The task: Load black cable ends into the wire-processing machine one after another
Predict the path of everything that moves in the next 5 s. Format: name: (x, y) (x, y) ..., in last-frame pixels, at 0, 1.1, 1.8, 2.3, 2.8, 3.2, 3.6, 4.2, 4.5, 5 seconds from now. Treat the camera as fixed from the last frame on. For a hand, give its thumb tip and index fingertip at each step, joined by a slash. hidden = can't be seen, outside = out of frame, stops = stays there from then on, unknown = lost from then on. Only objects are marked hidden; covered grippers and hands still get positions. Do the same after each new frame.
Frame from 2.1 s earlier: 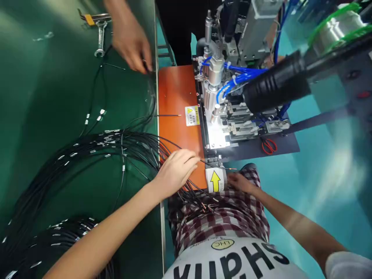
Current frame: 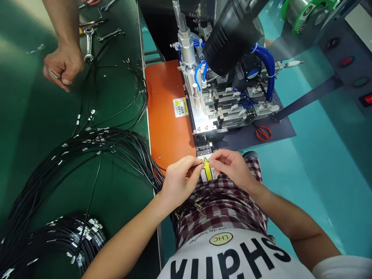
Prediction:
black cable: (161, 168) (159, 157) (161, 159) (165, 160) (167, 154) (168, 154) stops
left hand: (202, 166)/(202, 169) (201, 155)/(200, 157) (202, 154)/(199, 157) (204, 161)/(206, 159) (200, 145)/(205, 143) stops
right hand: (209, 164)/(210, 165) (203, 160)/(203, 163) (205, 153)/(203, 154) (210, 157)/(210, 161) (213, 140)/(214, 144) stops

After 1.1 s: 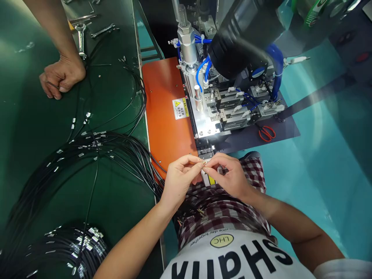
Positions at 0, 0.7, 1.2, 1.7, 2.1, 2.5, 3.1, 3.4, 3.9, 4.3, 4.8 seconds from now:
black cable: (160, 167) (162, 169) (166, 169) (168, 162) (170, 161) stops
left hand: (205, 164)/(203, 165) (205, 162)/(202, 164) (208, 169)/(210, 167) (203, 151)/(208, 148) stops
right hand: (207, 169)/(207, 172) (209, 160)/(207, 162) (214, 165)/(214, 168) (216, 145)/(217, 148) stops

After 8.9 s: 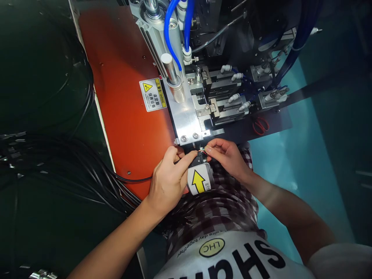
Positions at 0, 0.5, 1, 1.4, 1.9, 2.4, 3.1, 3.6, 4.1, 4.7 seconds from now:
black cable: (138, 181) (137, 182) (137, 182) (137, 183) (136, 183) (137, 184) (135, 182) (134, 184) (128, 152) (123, 171)
left hand: (186, 162)/(197, 153) (185, 163)/(196, 152) (187, 163)/(198, 153) (186, 162)/(198, 154) (186, 163)/(197, 154) (187, 164)/(197, 154) (189, 162)/(196, 153) (184, 169)/(190, 156) (163, 184)/(176, 164) (159, 202)/(169, 181)
right hand: (205, 149)/(206, 152) (208, 149)/(208, 152) (208, 155)/(207, 157) (208, 148)/(209, 152) (208, 147)/(206, 150) (207, 146)/(208, 152) (205, 150)/(208, 157) (212, 150)/(209, 149) (203, 151)/(207, 157) (204, 155)/(208, 164)

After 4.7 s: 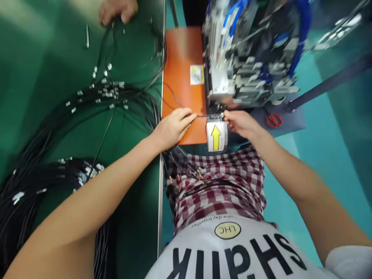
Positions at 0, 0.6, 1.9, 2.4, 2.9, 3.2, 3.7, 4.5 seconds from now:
black cable: (176, 99) (172, 97) hidden hidden (193, 116) (171, 99) (172, 99) (180, 92)
right hand: (223, 112)/(224, 120) (240, 124)/(237, 128) (257, 129)/(254, 133) (244, 127)/(241, 131) (247, 131)/(244, 135) (245, 140)/(241, 144) (236, 145)/(234, 150) (250, 145)/(247, 148)

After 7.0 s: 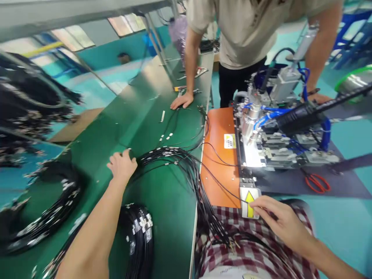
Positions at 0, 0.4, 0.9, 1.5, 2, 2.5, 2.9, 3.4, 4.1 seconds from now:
black cable: (221, 184) (224, 176) (228, 176) (227, 175) (228, 175) (228, 174) (227, 173) (225, 172) (224, 171)
right hand: (258, 211)/(251, 206) (271, 200)/(269, 187) (268, 187)/(264, 187) (265, 185)/(264, 187) (266, 183)/(265, 185) (260, 186)/(260, 188) (260, 183)/(260, 185) (258, 181)/(259, 183) (257, 181)/(258, 183)

